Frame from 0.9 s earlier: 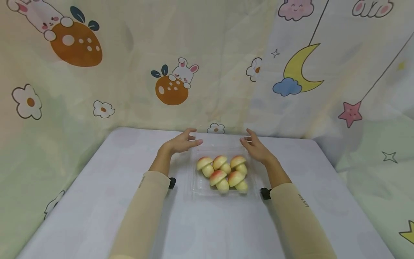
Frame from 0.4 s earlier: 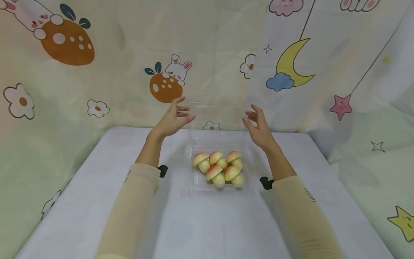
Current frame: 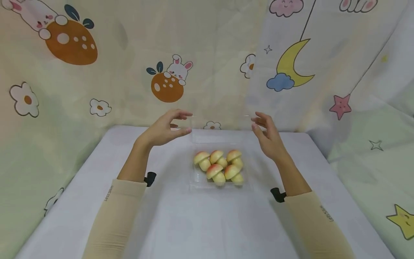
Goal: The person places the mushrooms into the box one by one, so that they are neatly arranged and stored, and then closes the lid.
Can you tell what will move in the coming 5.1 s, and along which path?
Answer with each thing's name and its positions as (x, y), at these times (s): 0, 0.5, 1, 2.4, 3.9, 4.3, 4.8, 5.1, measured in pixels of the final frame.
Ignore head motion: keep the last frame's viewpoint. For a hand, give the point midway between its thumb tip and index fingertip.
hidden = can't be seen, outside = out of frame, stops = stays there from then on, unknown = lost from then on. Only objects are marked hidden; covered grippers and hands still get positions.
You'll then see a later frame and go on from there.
clear plastic clamshell box lid: (220, 128) (222, 149) (221, 160) (221, 161) (220, 160) stops
left hand: (192, 123) (189, 159) (190, 177) (193, 184) (187, 172) (191, 177) (191, 181) (192, 179)
right hand: (257, 119) (263, 155) (258, 171) (253, 184) (256, 175) (254, 180) (250, 182) (249, 181)

